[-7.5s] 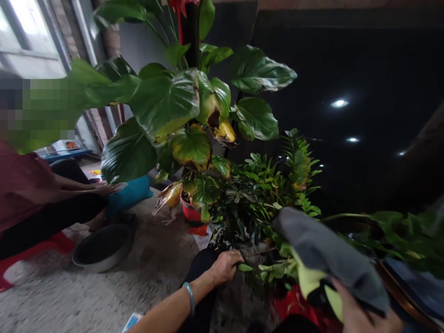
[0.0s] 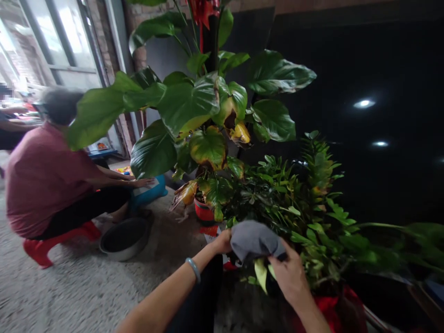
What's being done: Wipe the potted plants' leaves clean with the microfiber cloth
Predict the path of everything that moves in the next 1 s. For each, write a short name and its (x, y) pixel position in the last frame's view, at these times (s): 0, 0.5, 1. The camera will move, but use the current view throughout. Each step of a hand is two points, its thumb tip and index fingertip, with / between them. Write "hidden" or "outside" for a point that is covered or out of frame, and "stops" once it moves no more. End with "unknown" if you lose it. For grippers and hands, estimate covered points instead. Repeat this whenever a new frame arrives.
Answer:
grey and yellow-green microfiber cloth: (257, 244) (247, 239) (264, 247)
right hand: (268, 248)/(263, 236) (267, 244)/(258, 228) (282, 253)/(277, 243)

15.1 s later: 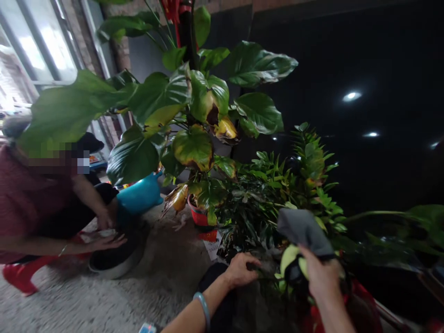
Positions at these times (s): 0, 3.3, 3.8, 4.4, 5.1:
grey and yellow-green microfiber cloth: (302, 242) (237, 243) (237, 253) (251, 253) (299, 221)
right hand: (301, 243)/(309, 244) (256, 253)/(250, 236) (252, 257)/(251, 250) (265, 256)/(266, 253) (284, 236)/(291, 235)

